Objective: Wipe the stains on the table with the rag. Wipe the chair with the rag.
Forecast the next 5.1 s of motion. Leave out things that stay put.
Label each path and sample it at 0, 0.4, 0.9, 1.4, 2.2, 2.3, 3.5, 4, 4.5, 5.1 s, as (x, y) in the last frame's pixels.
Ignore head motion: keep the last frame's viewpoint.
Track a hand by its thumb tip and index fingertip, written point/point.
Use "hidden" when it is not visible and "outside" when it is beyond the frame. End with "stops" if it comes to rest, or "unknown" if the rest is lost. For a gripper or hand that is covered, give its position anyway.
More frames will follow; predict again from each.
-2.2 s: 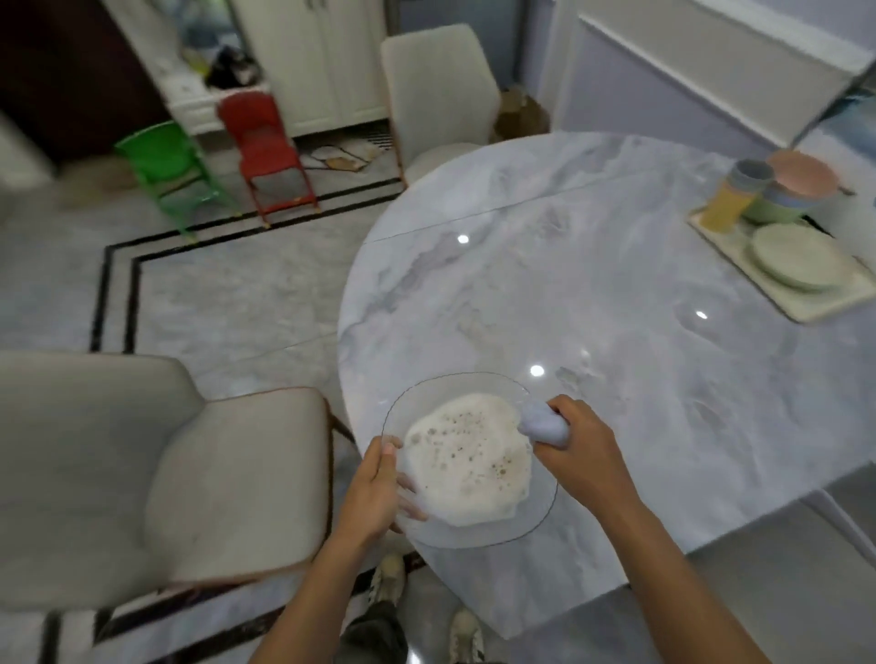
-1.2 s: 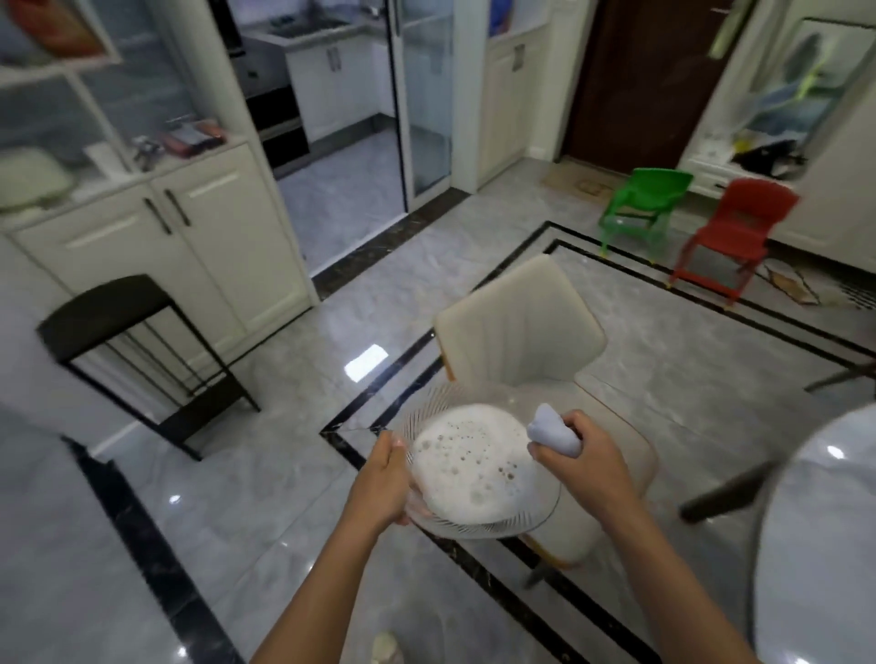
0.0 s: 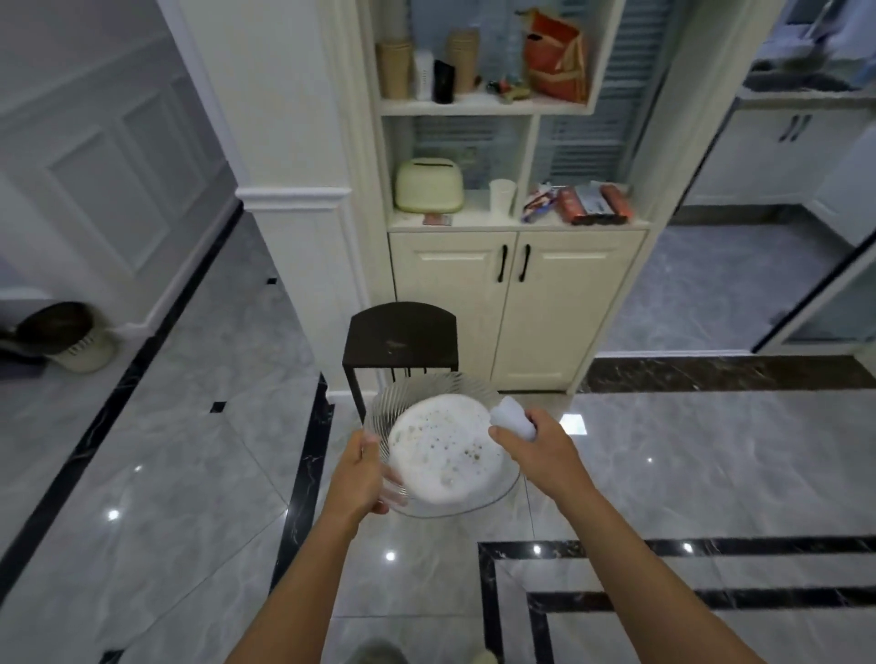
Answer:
clear glass bowl of soapy water: (443, 445) (411, 363) (402, 329) stops
light blue rag: (512, 418) (475, 356) (449, 327) (443, 328) (436, 327) (436, 329) (438, 344) (445, 342) (445, 342) hidden
left hand: (371, 436)/(386, 443) (358, 350)/(368, 360) (358, 316)/(366, 316) (363, 321)/(369, 325) (427, 286)/(428, 291) (428, 288)/(422, 295) (426, 313)/(412, 310) (404, 305)/(406, 302) (346, 332)/(348, 329) (430, 500)/(423, 491)
right hand: (489, 425)/(507, 420) (469, 328)/(468, 350) (437, 293)/(443, 301) (428, 295)/(437, 293) (426, 284)/(427, 287) (428, 286)/(431, 288) (449, 308)/(444, 308) (458, 285)/(454, 285) (382, 284)/(376, 285) (366, 392)/(355, 396)

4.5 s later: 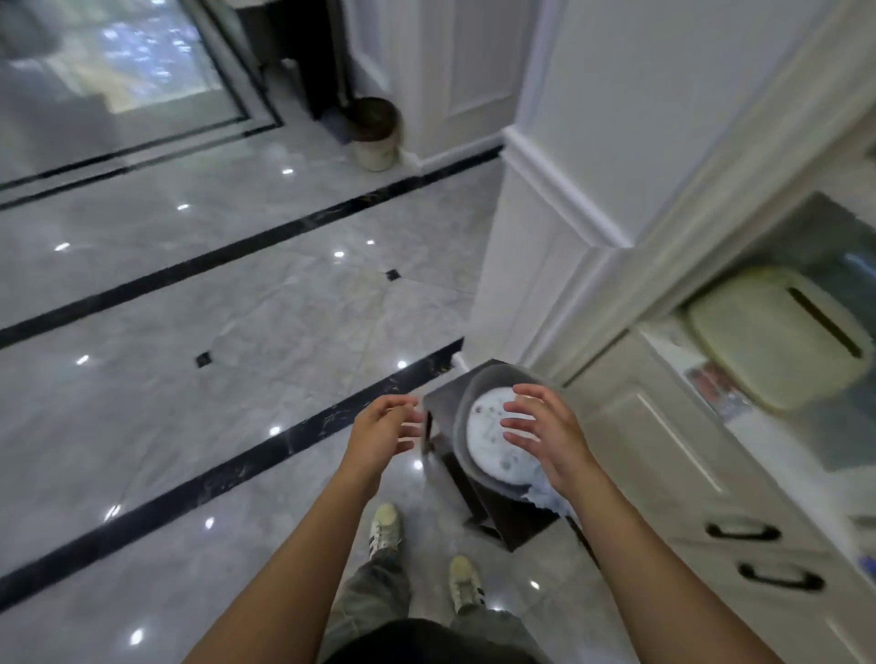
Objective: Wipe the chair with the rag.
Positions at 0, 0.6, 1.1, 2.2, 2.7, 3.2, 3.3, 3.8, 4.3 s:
left hand: (410, 411)/(418, 407) outside outside unknown
right hand: (514, 403)/(512, 393) (308, 527)/(299, 513) outside outside outside outside outside unknown

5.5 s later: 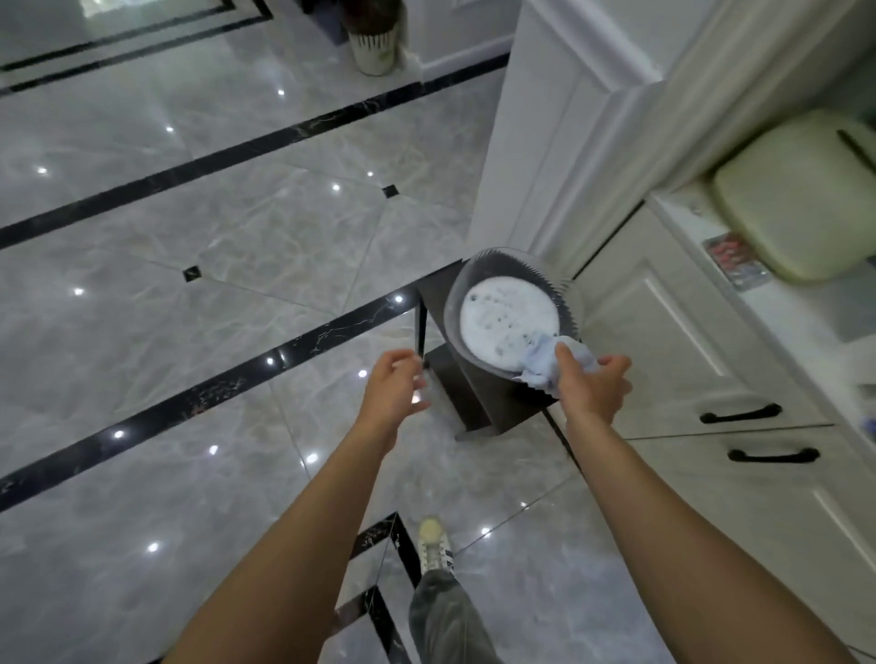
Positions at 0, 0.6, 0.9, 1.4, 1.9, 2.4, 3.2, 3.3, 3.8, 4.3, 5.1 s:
clear glass bowl of soapy water: (509, 318) (511, 316) (492, 315) (341, 363) outside outside hidden hidden outside outside outside
light blue rag: (553, 363) (557, 363) (549, 363) (436, 378) (158, 499) outside outside outside outside outside outside
left hand: (414, 358)/(417, 354) (460, 317)/(464, 307) (440, 335)/(436, 315) (283, 420)/(283, 394) outside outside unknown
right hand: (558, 346)/(591, 365) (563, 363)/(570, 356) (560, 355)/(558, 347) (442, 366)/(434, 359) (154, 487)/(156, 473) outside outside outside outside outside outside

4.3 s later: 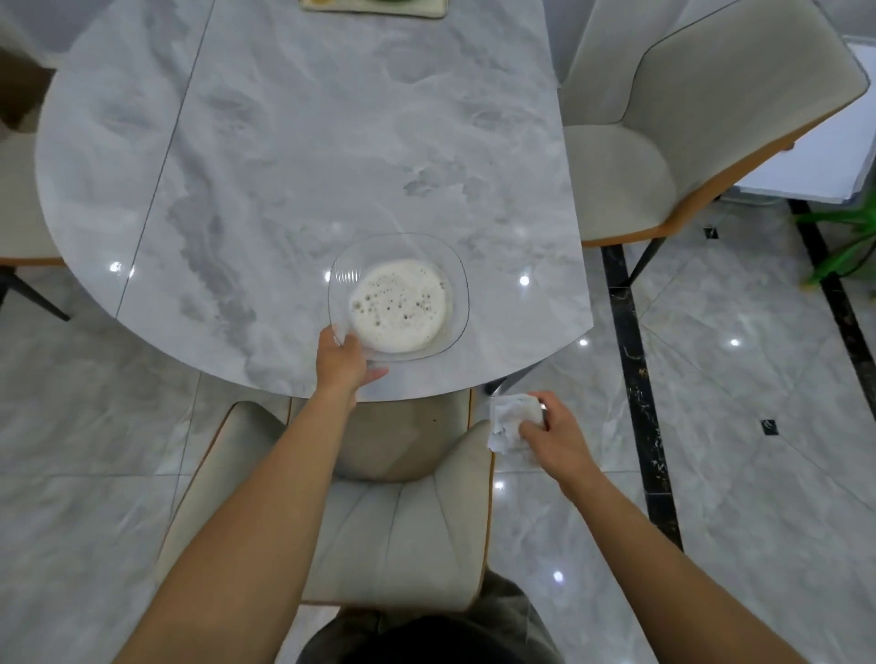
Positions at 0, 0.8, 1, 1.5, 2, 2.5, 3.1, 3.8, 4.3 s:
light blue rag: (512, 420) (458, 483) (417, 549) (196, 554) (184, 557) (200, 454) (293, 476) (194, 535) (373, 615)
left hand: (352, 330)/(336, 324) (165, 540)/(179, 511) (157, 545)/(170, 513) (116, 548)/(168, 513) (121, 534)/(179, 499) (141, 493)/(170, 470) (134, 495)/(174, 482) (154, 496)/(198, 484) (245, 533)/(255, 518)
right hand: (524, 428)/(517, 406) (466, 486)/(455, 499) (417, 550)/(407, 548) (204, 583)/(191, 549) (190, 575)/(176, 560) (215, 450)/(208, 457) (295, 476)/(296, 476) (186, 538)/(195, 531) (378, 628)/(371, 607)

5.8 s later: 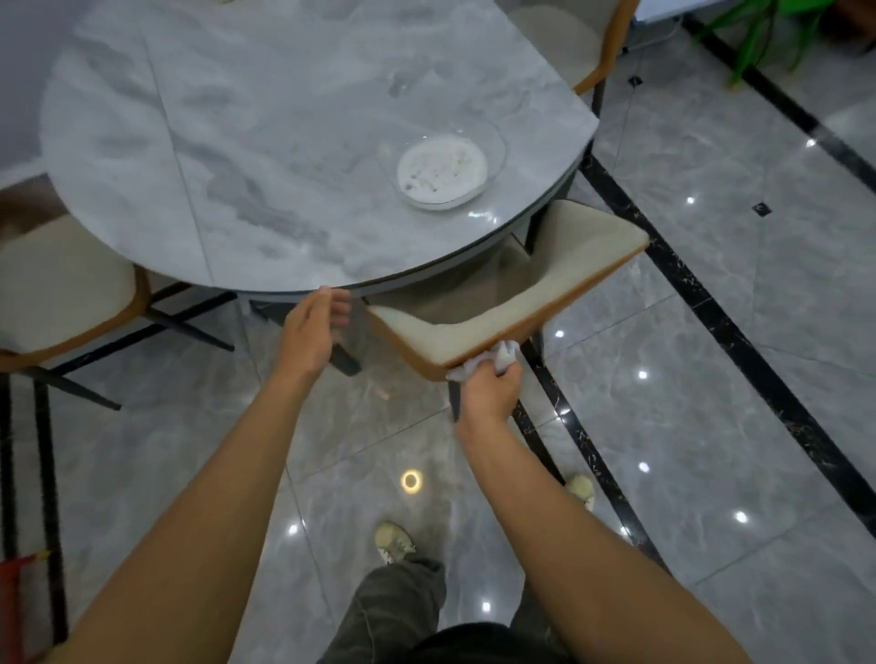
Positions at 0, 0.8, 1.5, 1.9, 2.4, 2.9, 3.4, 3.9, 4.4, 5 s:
light blue rag: (487, 361) (293, 354) outside outside outside outside outside outside outside outside
beige and orange dining chair: (62, 294) (62, 294) (62, 294) (62, 294) outside outside outside outside outside outside
left hand: (324, 289)/(352, 300) (111, 425)/(140, 420) outside outside outside outside outside outside outside outside
right hand: (484, 363)/(490, 345) (282, 363)/(298, 339) outside outside outside outside outside outside outside outside

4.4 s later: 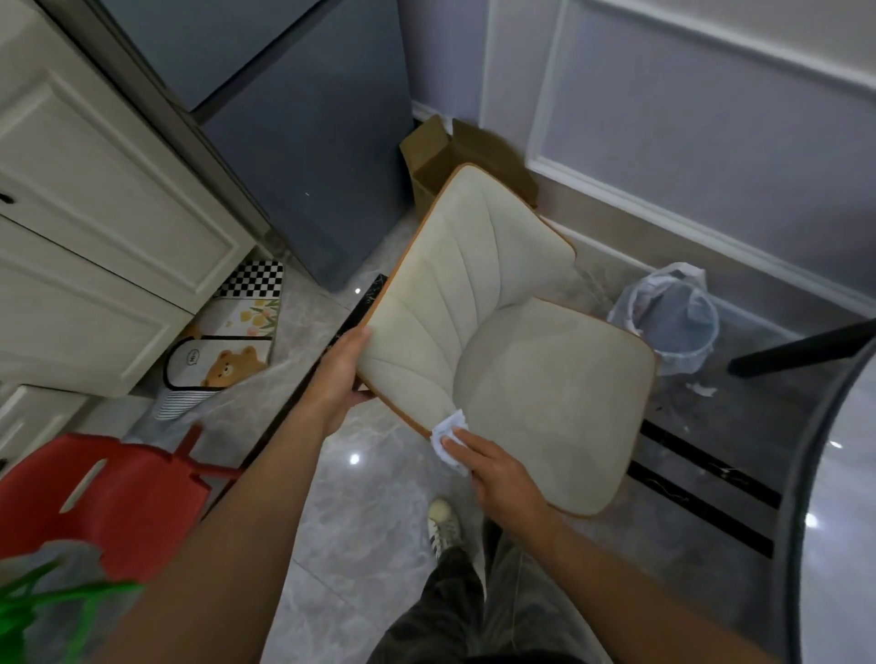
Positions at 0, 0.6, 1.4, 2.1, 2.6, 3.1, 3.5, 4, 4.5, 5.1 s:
light blue rag: (450, 440) (459, 418) (623, 561) (760, 474) (777, 426) (756, 347) (690, 490) outside outside outside
beige and orange dining chair: (490, 335) (519, 345) (642, 445) (716, 515) (702, 494) (702, 494) (702, 494) (739, 559) (787, 596) outside
left hand: (369, 328)/(378, 325) (428, 373)/(430, 348) (598, 520)/(593, 478) (671, 567)/(688, 568) (614, 490)/(636, 520) (527, 423)/(537, 434) (568, 444)/(574, 449) (683, 633)/(705, 625) (704, 648)/(706, 632) outside
right hand: (472, 461)/(448, 437) (480, 442)/(461, 408) (641, 589)/(618, 554) (765, 494)/(758, 457) (797, 466)/(780, 428) (688, 371)/(694, 359) (633, 530)/(644, 499) outside outside outside

